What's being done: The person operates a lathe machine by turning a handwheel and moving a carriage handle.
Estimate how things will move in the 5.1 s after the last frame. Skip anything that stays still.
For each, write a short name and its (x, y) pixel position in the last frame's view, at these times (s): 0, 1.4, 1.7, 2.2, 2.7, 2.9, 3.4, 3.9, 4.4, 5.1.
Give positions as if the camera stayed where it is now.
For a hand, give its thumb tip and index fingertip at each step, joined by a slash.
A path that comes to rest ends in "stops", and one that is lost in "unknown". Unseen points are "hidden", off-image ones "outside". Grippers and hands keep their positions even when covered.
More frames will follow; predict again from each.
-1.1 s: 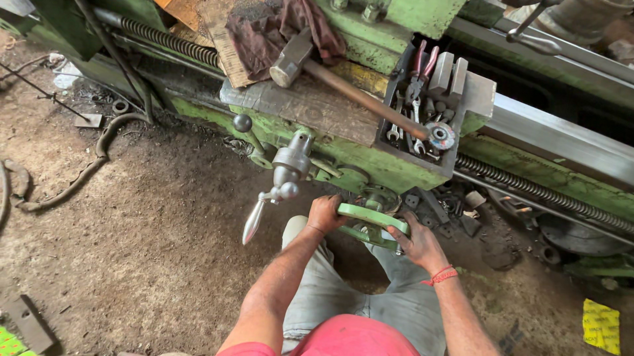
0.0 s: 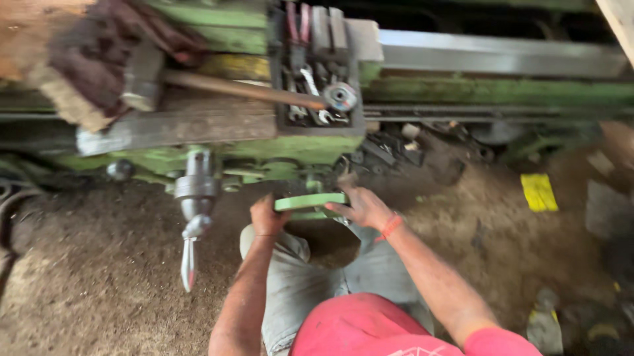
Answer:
left hand: (287, 205)/(277, 202) (280, 205)/(269, 200) (275, 202)/(266, 200) (276, 202)/(267, 200) (280, 205)/(269, 201) (277, 199)/(268, 205) (274, 204)/(265, 201) (276, 201)/(267, 200) (276, 202)/(267, 197) (273, 198)/(264, 204)
right hand: (327, 207)/(336, 187) (318, 205)/(327, 190) (313, 206)/(325, 188) (311, 207)/(319, 187) (316, 205)/(328, 188) (316, 206)/(330, 188) (315, 207)/(322, 188) (314, 207)/(318, 190) (311, 207)/(314, 189) (313, 205)/(322, 187)

